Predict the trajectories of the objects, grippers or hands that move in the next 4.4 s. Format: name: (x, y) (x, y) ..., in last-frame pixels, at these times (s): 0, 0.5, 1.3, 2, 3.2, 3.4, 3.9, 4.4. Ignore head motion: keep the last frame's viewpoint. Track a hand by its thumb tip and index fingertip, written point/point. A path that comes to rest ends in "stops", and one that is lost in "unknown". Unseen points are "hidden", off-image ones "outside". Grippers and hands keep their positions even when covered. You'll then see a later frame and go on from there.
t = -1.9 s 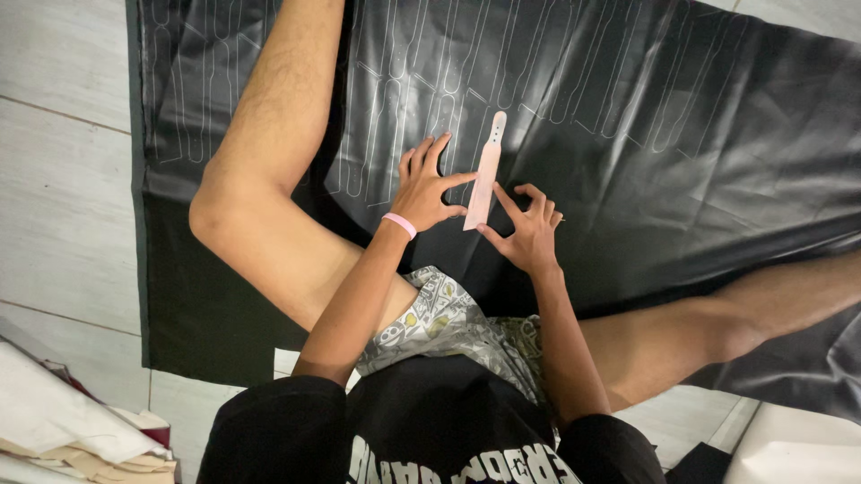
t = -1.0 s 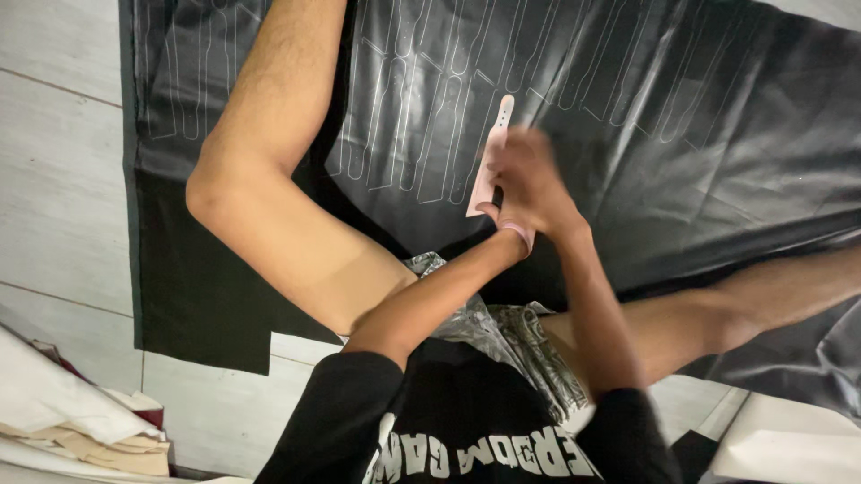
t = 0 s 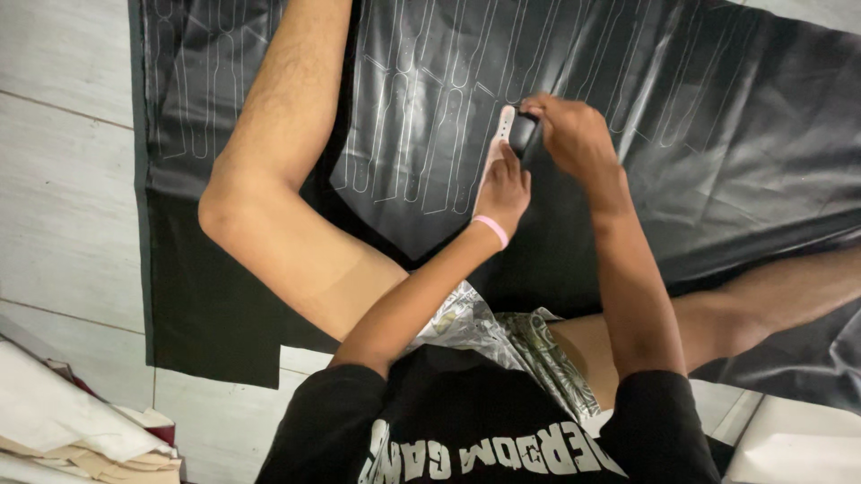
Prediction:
pink strap template: (495, 156) (495, 156) (495, 156) (495, 156) (523, 176) (517, 162) stops
thin marking pen: (526, 114) (492, 237) (513, 135) (517, 126) hidden hidden hidden hidden
left hand: (518, 175)/(516, 151) (473, 204)/(483, 174) (471, 206)/(492, 166) (473, 206)/(503, 168) (497, 198)/(500, 177) (489, 207)/(499, 151) (494, 211)/(504, 152) (497, 211)/(507, 150)
right hand: (533, 108)/(528, 105) (512, 243)/(501, 237) (532, 143)/(523, 136) (532, 125)/(525, 125) (504, 243)/(531, 193) (499, 231)/(521, 183) stops

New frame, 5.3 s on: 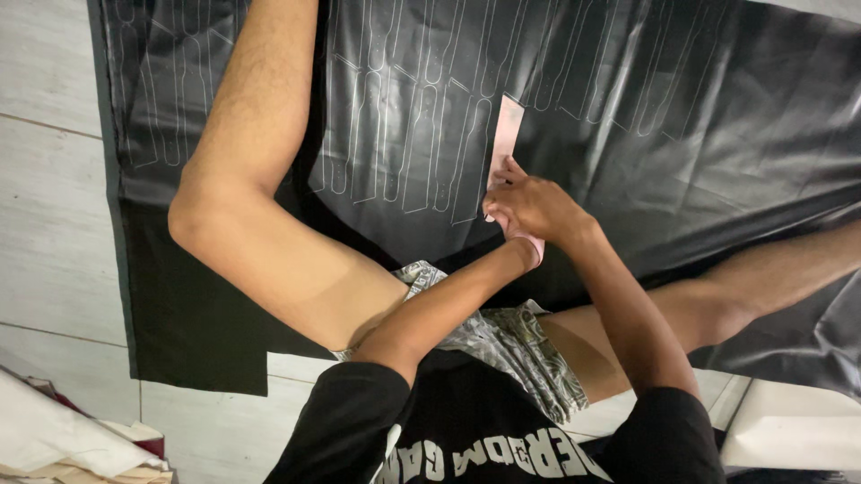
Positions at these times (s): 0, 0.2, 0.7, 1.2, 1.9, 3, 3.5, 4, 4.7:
pink strap template: (503, 148) (503, 148) (503, 148) (503, 148) (503, 148) (467, 132) (518, 175) stops
thin marking pen: hidden hidden (533, 111) (498, 226) (498, 216) (561, 198) (558, 200) hidden hidden
left hand: (506, 214)/(515, 184) (513, 194)/(516, 161) (527, 156)/(508, 119) (483, 211)/(501, 138) (477, 211)/(486, 162) (457, 154)/(447, 132) (511, 205)/(513, 208) (489, 218)/(501, 164) (490, 220)/(500, 167)
right hand: (491, 218)/(489, 211) (521, 152)/(515, 146) (548, 109)/(541, 108) (518, 238)/(503, 223) (515, 227)/(510, 219) (587, 205)/(575, 200) (567, 207)/(569, 198) (500, 233)/(517, 193) (502, 234)/(517, 194)

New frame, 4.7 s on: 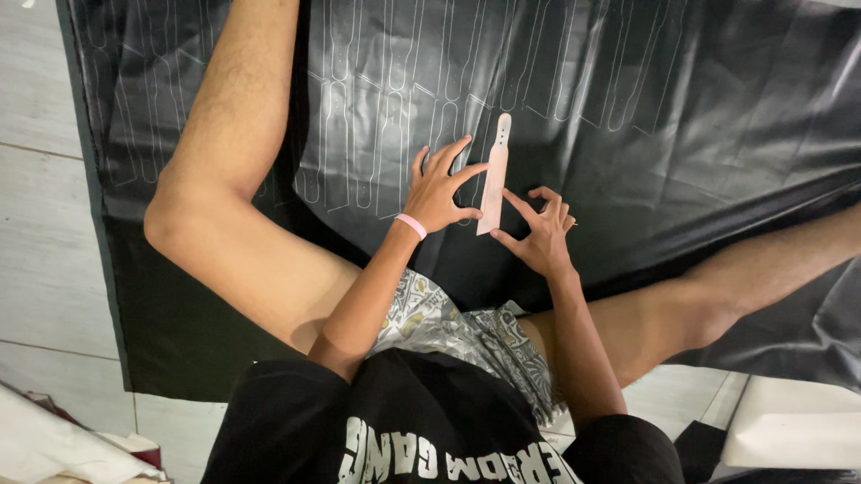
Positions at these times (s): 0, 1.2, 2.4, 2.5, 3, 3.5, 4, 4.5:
pink strap template: (495, 176) (497, 174) (497, 174) (497, 174) (497, 174) (497, 174) (486, 157) (530, 167)
thin marking pen: hidden hidden (498, 250) (489, 245) (501, 197) (514, 144) (538, 128) hidden
left hand: (480, 222)/(486, 168) (496, 219)/(518, 187) (486, 192)/(493, 169) (481, 210)/(489, 173) (480, 211)/(494, 180) (479, 201)/(505, 183) (485, 211)/(491, 188) (516, 196)/(522, 199)
right hand: (493, 235)/(506, 195) (490, 218)/(481, 222) (515, 258)/(506, 252) (513, 259)/(503, 254) (546, 205)/(530, 189) (532, 151)/(524, 144) (566, 139)/(555, 129) (617, 191)/(606, 188)

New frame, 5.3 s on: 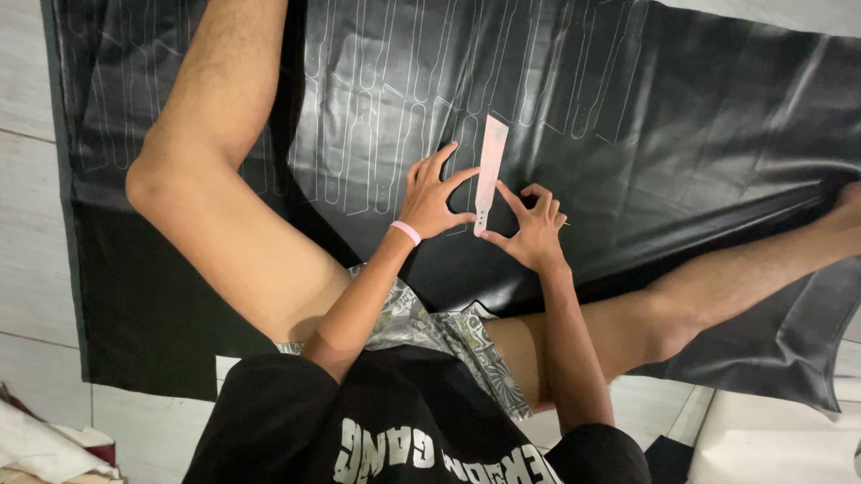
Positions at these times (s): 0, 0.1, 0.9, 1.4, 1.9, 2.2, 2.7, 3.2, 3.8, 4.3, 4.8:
pink strap template: (490, 171) (490, 171) (491, 168) (497, 167) (497, 167) (497, 167) (497, 167) (497, 167) (497, 167) (461, 153) (456, 154)
thin marking pen: hidden hidden hidden hidden hidden (512, 118) (528, 140) (488, 242) (498, 223) (534, 212) (567, 199)
left hand: (474, 223)/(479, 171) (474, 223)/(479, 171) (477, 232)/(479, 177) (493, 241)/(518, 212) (484, 225)/(510, 193) (515, 204)/(513, 184) (490, 197)/(501, 167) (479, 227)/(485, 190) (478, 232)/(493, 184) (463, 190)/(462, 167) (448, 173)/(433, 135)
right hand: (480, 238)/(500, 188) (480, 238)/(499, 188) (483, 238)/(504, 189) (499, 235)/(495, 219) (512, 185)/(504, 180) (524, 115)/(516, 114) (544, 157)/(533, 147) (507, 255)/(498, 249) (516, 234)/(507, 230) (558, 218)/(549, 214) (583, 205)/(572, 199)

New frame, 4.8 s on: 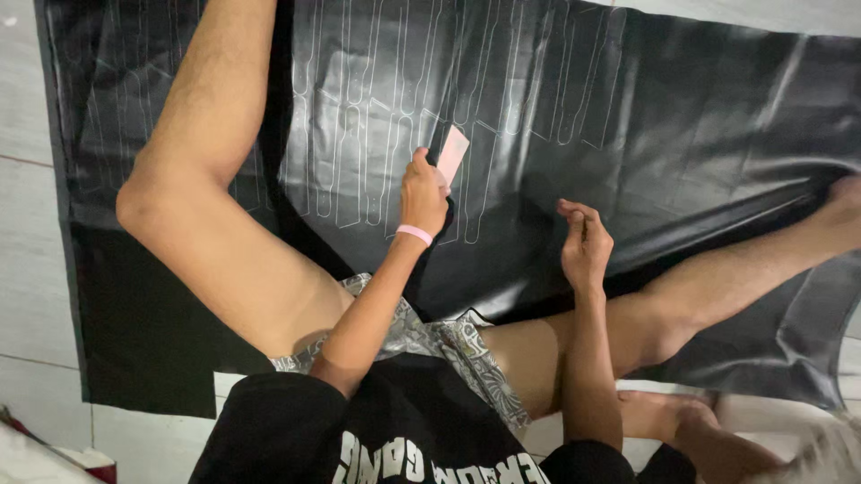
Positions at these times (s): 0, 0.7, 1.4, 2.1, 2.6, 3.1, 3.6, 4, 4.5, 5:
pink strap template: (448, 164) (503, 201) (499, 199) (501, 199) stops
thin marking pen: (561, 204) hidden hidden hidden hidden hidden hidden (494, 264) (507, 216) (521, 163)
left hand: (442, 183)/(426, 146) (485, 240)/(487, 198) (482, 247)/(491, 191) (483, 248)/(490, 198) (495, 257)/(517, 231) (491, 237)/(513, 210) (509, 212)/(507, 178) (486, 243)/(494, 204) (485, 244)/(493, 205) (487, 235)/(506, 197)
right hand: (577, 210)/(566, 205) (505, 257)/(516, 212) (495, 256)/(511, 211) (500, 258)/(516, 213) (506, 260)/(495, 249) (538, 167)/(525, 165) (540, 202)/(527, 184) (518, 278)/(507, 268) (547, 217)/(536, 213) (538, 166)/(531, 164)

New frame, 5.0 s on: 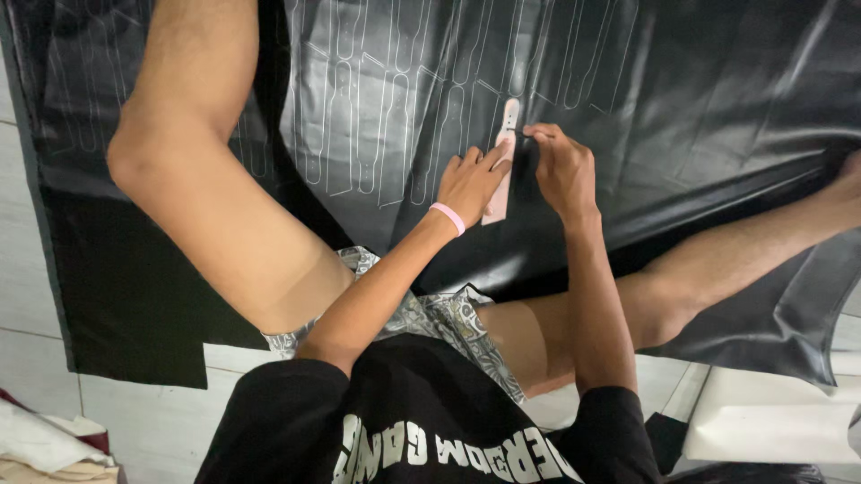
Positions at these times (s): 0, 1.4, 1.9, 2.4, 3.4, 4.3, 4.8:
pink strap template: (504, 161) (499, 151) (526, 157) (519, 152) (520, 151) (527, 151) (527, 151)
thin marking pen: (522, 130) (537, 108) hidden hidden hidden hidden hidden
left hand: (485, 207)/(505, 168) (493, 203)/(498, 165) (516, 157)/(521, 162) (501, 194)/(503, 140) (505, 206)/(509, 146) (517, 232)/(543, 213) (509, 205)/(539, 171)
right hand: (540, 134)/(532, 132) (562, 107)/(548, 104) (630, 155)/(619, 156) (503, 219)/(529, 154) (505, 223)/(529, 161) (524, 221)/(520, 214) (552, 109)/(544, 106)

